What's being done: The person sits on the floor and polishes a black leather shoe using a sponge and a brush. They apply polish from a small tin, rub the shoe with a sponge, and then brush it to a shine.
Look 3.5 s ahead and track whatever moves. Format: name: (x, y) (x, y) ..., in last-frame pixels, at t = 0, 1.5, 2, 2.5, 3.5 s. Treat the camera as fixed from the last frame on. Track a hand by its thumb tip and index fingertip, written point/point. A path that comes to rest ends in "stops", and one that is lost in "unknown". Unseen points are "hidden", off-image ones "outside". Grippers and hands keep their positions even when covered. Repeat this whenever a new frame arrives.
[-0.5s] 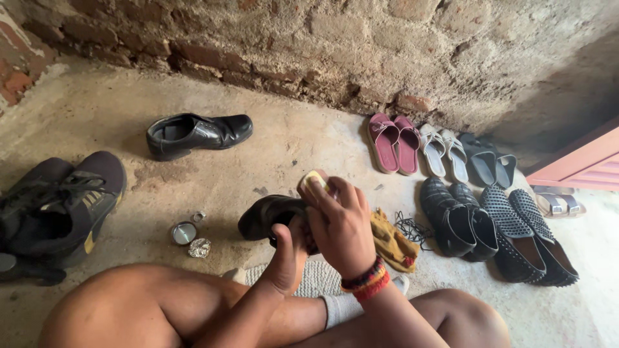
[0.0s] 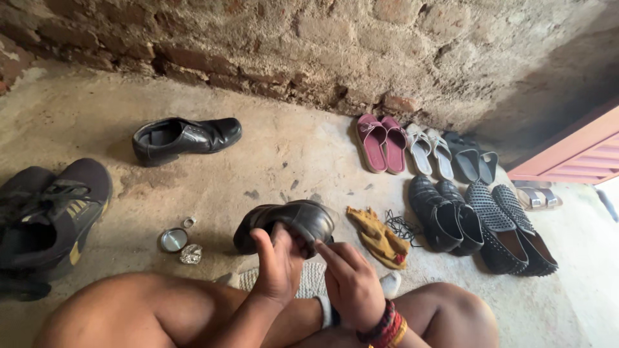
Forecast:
black leather shoe: (285, 225) (272, 227) (291, 254) (286, 248) (278, 243)
wooden shoe brush: (334, 263) (345, 202) (337, 244) (336, 242) (336, 258)
left hand: (247, 230)/(305, 213) (260, 222)/(304, 214) (304, 254)/(342, 262) (284, 244)/(330, 246) (260, 243)/(314, 236)
right hand: (328, 267)/(318, 244) (357, 232)/(341, 193) (337, 259)/(315, 225) (338, 261)/(324, 226) (341, 280)/(323, 252)

